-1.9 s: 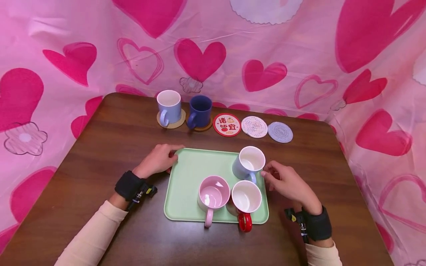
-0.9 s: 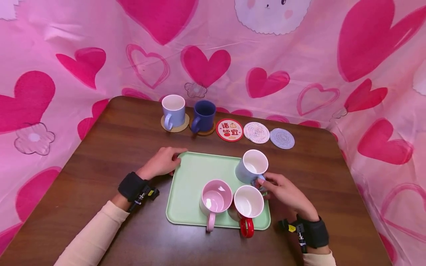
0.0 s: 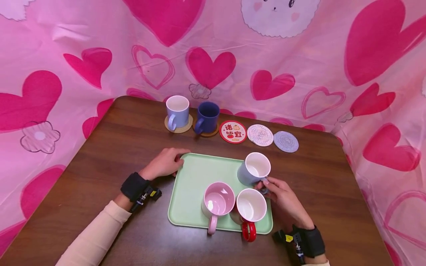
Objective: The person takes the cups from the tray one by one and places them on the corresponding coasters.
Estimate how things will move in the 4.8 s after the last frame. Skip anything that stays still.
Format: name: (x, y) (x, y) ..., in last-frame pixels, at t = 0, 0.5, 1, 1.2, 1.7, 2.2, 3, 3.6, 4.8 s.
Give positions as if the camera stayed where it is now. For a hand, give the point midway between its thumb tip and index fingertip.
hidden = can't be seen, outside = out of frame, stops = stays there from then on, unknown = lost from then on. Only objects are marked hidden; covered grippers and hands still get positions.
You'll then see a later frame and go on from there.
light blue mug: (254, 169) (253, 169) (253, 169) (253, 169) (253, 168) (255, 165) (255, 153) (252, 143) (249, 131)
right hand: (259, 185) (262, 184) (263, 184) (263, 183) (263, 183) (266, 181) (267, 167) (263, 157) (259, 142)

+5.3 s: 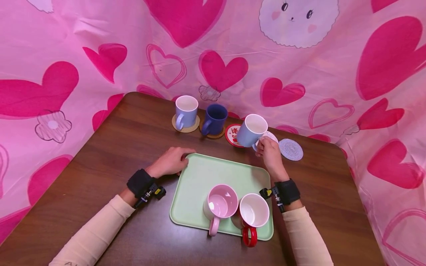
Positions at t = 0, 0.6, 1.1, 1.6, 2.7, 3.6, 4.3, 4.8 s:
right hand: (259, 143) (253, 140) (251, 140) (249, 139) (247, 137) (254, 137) (262, 145) (262, 156)

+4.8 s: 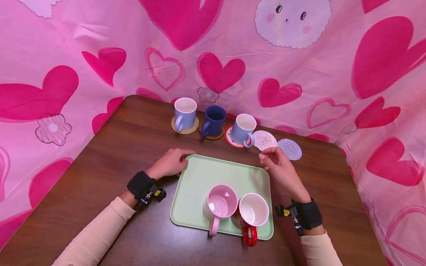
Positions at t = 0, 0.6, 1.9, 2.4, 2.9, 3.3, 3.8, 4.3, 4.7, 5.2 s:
red mug with white interior: (252, 214) (252, 214) (251, 212) (251, 205) (251, 203) (250, 203) (250, 202) (249, 200) (250, 197) (255, 191)
right hand: (260, 155) (256, 174) (248, 217) (248, 207) (252, 220) (251, 224) (254, 222) (256, 218) (259, 216) (265, 209)

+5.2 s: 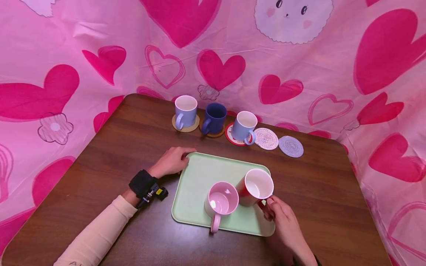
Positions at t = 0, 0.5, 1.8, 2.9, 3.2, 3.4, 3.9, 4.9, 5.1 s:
red mug with white interior: (256, 188) (260, 180) (277, 157) (278, 135) (277, 133) (277, 132) (275, 128) (272, 130) (272, 130)
right hand: (266, 207) (272, 198) (289, 171) (288, 147) (286, 145) (286, 143) (282, 138) (278, 138) (278, 139)

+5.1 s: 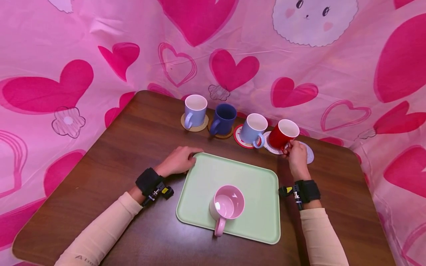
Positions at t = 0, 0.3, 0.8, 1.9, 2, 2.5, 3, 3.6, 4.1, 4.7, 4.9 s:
pink mug: (227, 206) (227, 206) (227, 206) (227, 206) (227, 206) (227, 206) (227, 206) (226, 206) (226, 205) (233, 190) (234, 187)
right hand: (288, 143) (288, 143) (287, 144) (295, 139) (300, 137) (279, 141) (243, 168) (215, 199) (215, 200) (222, 188) (224, 185)

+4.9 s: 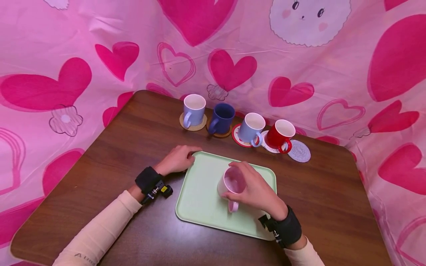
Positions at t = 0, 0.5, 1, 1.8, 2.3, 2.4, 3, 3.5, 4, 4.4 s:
pink mug: (233, 185) (235, 184) (236, 184) (244, 184) (244, 184) (244, 184) (244, 182) (244, 181) (244, 181) (247, 178)
right hand: (223, 182) (227, 180) (233, 185) (251, 202) (252, 201) (253, 200) (255, 197) (256, 194) (257, 194) (260, 191)

